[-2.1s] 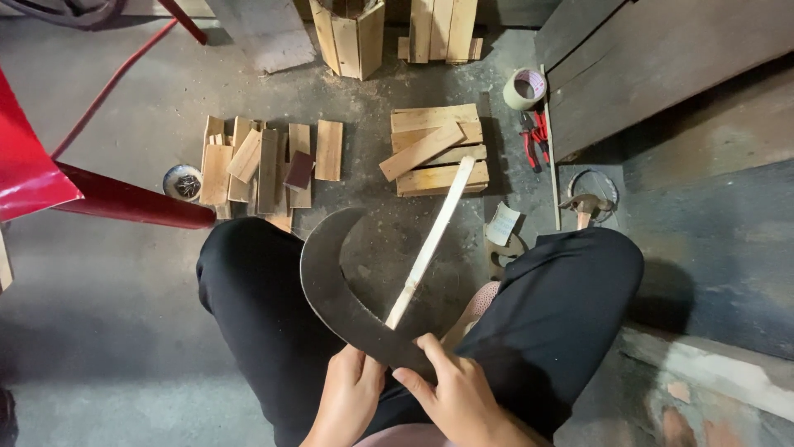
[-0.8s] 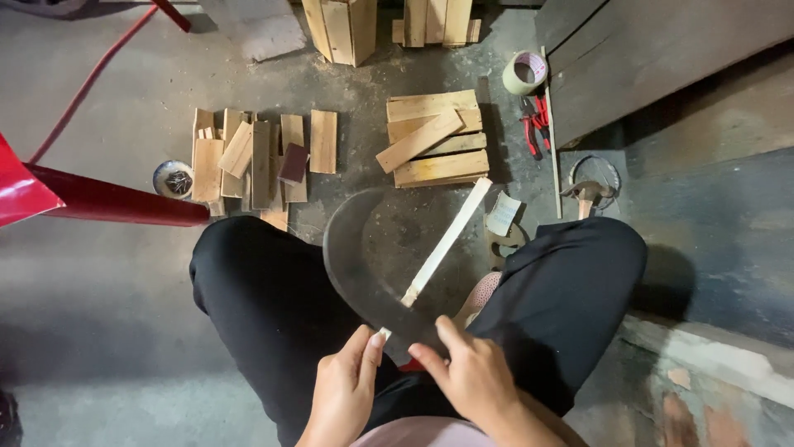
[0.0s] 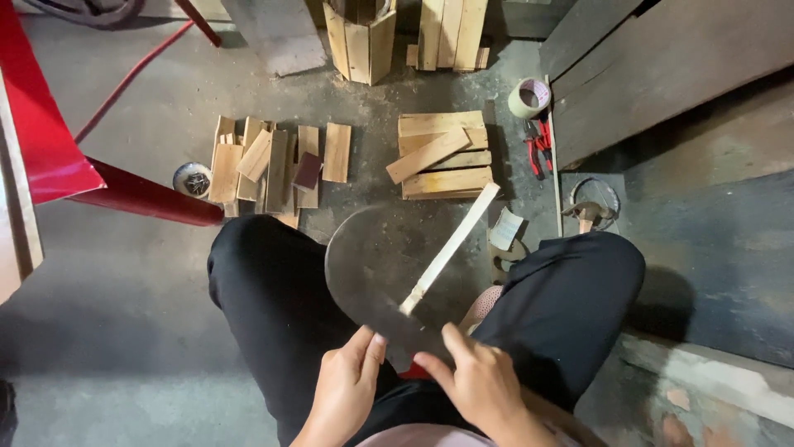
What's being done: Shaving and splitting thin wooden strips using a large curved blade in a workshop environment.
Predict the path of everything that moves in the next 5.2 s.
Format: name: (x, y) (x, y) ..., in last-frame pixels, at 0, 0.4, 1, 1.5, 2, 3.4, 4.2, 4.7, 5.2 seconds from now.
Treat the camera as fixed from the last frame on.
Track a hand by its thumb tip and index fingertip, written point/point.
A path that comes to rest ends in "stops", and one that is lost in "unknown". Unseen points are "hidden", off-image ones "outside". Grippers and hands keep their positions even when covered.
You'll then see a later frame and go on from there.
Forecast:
large curved sickle blade: (372, 310) (388, 297) (375, 311) (397, 284) (406, 276) (398, 285) (376, 308) (421, 275) (552, 245)
long thin wooden strip: (431, 274) (436, 269) (429, 269) (424, 261) (428, 261) (429, 255) (428, 263) (435, 264) (417, 256)
left hand: (380, 340)/(390, 344) (384, 334)/(380, 359) (373, 334)/(384, 326) (373, 324)/(372, 353) (376, 323)/(374, 350) (379, 323)/(388, 344) (374, 332)/(389, 326) (378, 330)/(383, 351) (370, 317)/(382, 336)
right hand: (420, 357)/(450, 340) (427, 354)/(450, 332) (425, 363)/(453, 345) (440, 351)/(458, 331) (446, 339)/(473, 320) (438, 345)/(464, 328) (426, 360)/(452, 341) (452, 339)/(477, 316) (548, 300)/(538, 320)

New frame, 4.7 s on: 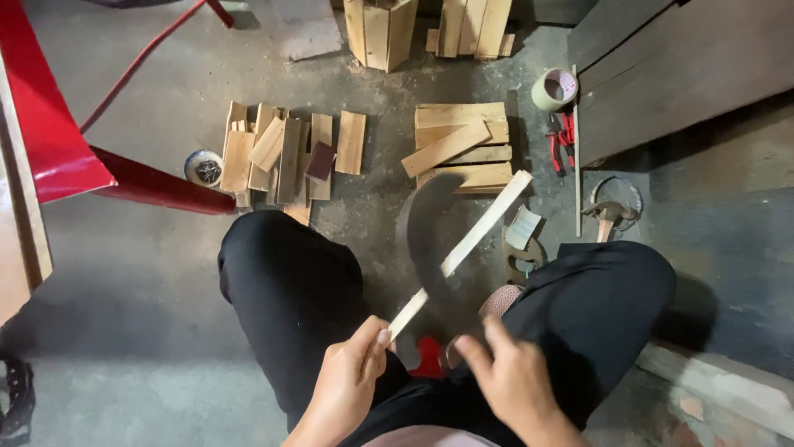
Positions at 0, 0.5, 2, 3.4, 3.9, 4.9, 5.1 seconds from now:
large curved sickle blade: (432, 276) (569, 249) (407, 301) (444, 286) (459, 277) (448, 300) (443, 302)
long thin wooden strip: (447, 267) (428, 257) (427, 250) (428, 264) (464, 314) (462, 246) (453, 234)
left hand: (387, 334)/(392, 354) (379, 319)/(391, 339) (380, 321)/(394, 317) (406, 331)/(402, 337) (417, 356)/(422, 355) (442, 312)/(432, 301) (442, 308)/(436, 315)
right hand: (462, 342)/(488, 319) (563, 305)/(552, 325) (450, 370)/(460, 345) (457, 336)/(483, 328) (471, 317)/(472, 337) (469, 352)/(479, 365) (468, 362)/(470, 343)

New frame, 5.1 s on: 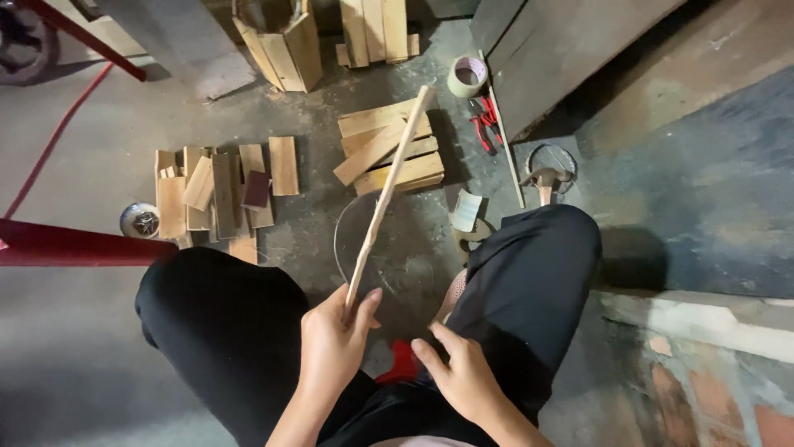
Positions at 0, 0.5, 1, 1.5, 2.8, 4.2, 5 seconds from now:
large curved sickle blade: (378, 293) (384, 304) (385, 287) (459, 247) (325, 310) (329, 328) (326, 345)
long thin wooden strip: (375, 226) (379, 232) (359, 234) (297, 265) (367, 293) (347, 323) (354, 338)
left hand: (375, 299)/(373, 307) (372, 301)/(370, 314) (349, 293)/(354, 309) (282, 294)/(320, 281) (350, 348)/(359, 331) (323, 368)/(333, 351) (318, 385)/(334, 372)
right hand: (416, 347)/(421, 329) (642, 281)/(646, 260) (428, 356)/(408, 348) (545, 333)/(448, 335) (378, 355)/(365, 362) (381, 373)/(377, 385) (382, 395)/(378, 406)

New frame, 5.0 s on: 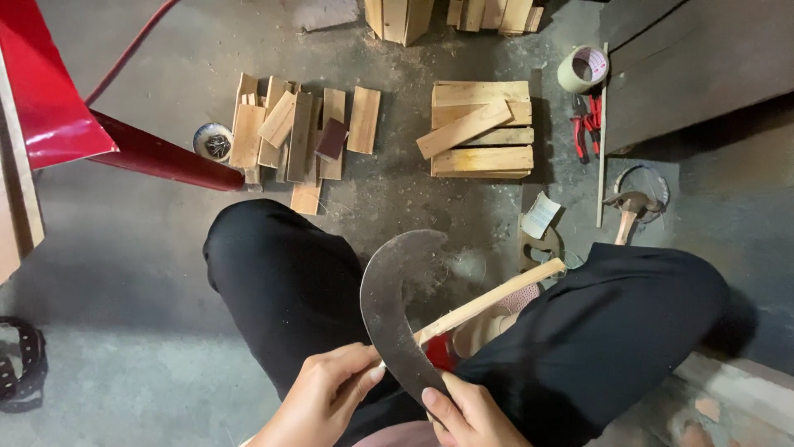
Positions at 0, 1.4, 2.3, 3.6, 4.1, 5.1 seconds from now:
large curved sickle blade: (392, 335) (363, 354) (370, 357) (372, 341) (358, 355) (357, 372)
long thin wooden strip: (422, 335) (418, 343) (418, 347) (436, 318) (432, 326) (430, 346)
left hand: (378, 374)/(395, 364) (377, 386)/(393, 372) (369, 393)/(385, 388) (389, 374)/(406, 364) (378, 395)/(404, 354) (361, 413)/(369, 424)
right hand: (429, 395)/(418, 403) (412, 409)/(393, 399) (418, 412)/(402, 394) (414, 396)/(397, 393) (410, 412)/(395, 410) (414, 427)/(406, 403)

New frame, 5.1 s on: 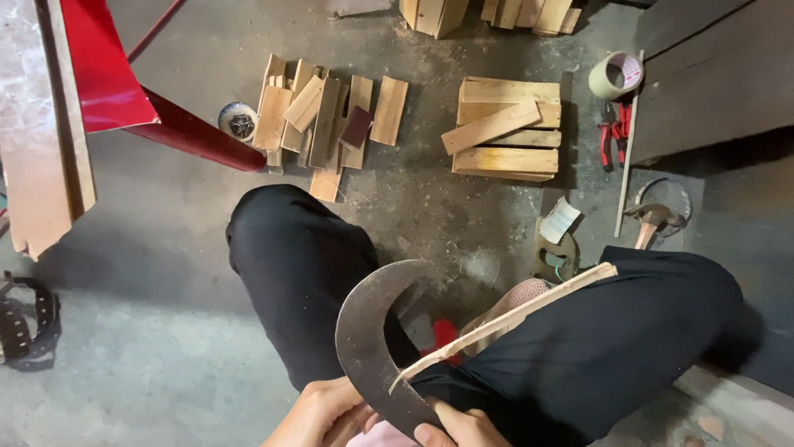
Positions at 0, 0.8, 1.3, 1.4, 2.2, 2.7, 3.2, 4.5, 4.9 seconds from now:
large curved sickle blade: (370, 368) (436, 314) (452, 307) (452, 308) (468, 263) (431, 289) (430, 281) (385, 320) (445, 290)
long thin wooden strip: (449, 350) (462, 326) (459, 307) (466, 306) (501, 260) (492, 255) (489, 257) (471, 281) (468, 284)
left hand: (375, 411)/(384, 422) (367, 382)/(394, 386) (391, 365)/(395, 386) (396, 364)/(400, 386) (432, 337)/(433, 361) (412, 330)/(414, 343) (410, 328)/(406, 347) (380, 356)/(394, 348) (385, 358)/(380, 379)
right hand: (424, 428)/(416, 403) (468, 390)/(446, 371) (470, 427)/(467, 387) (463, 404)/(467, 368) (501, 335)/(533, 322) (472, 353)/(508, 336) (466, 357)/(493, 332) (442, 388)/(469, 348) (484, 354)/(515, 337)

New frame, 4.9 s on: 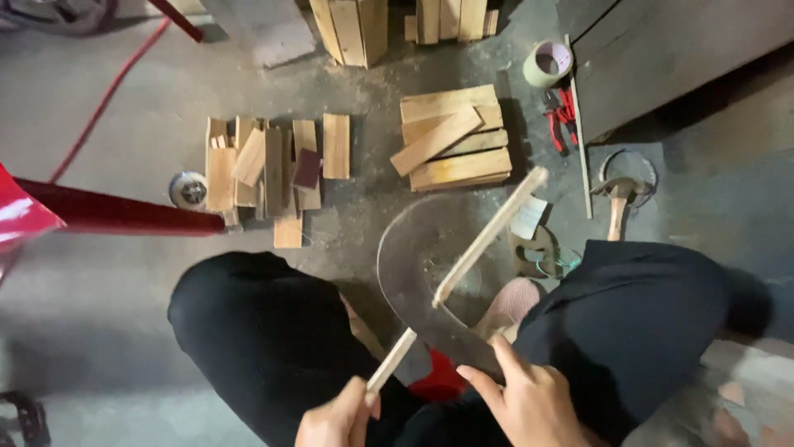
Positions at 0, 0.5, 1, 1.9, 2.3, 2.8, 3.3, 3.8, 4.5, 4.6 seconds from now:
large curved sickle blade: (417, 313) (403, 321) (435, 309) (389, 350) (439, 314) (395, 348) (468, 299) (422, 303) (430, 300) (427, 293)
long thin wooden strip: (437, 302) (434, 305) (449, 292) (463, 297) (453, 295) (447, 292) (449, 288) (454, 303) (457, 307) (456, 296)
left hand: (369, 398)/(367, 421) (370, 410)/(372, 426) (372, 391)/(370, 419) (379, 391)/(374, 416) (366, 407)/(368, 429) (368, 381)/(362, 411) (370, 386)/(364, 420) (389, 391)/(393, 411) (417, 370)/(433, 374) (418, 363)/(431, 374)
right hand: (467, 370)/(495, 344) (464, 385)/(487, 369) (477, 379)/(501, 348) (451, 410)/(472, 376) (489, 378)/(516, 348) (489, 379)/(498, 344) (529, 373)/(509, 412) (467, 365)/(448, 316) (474, 354)/(441, 317) (463, 358)/(446, 313)

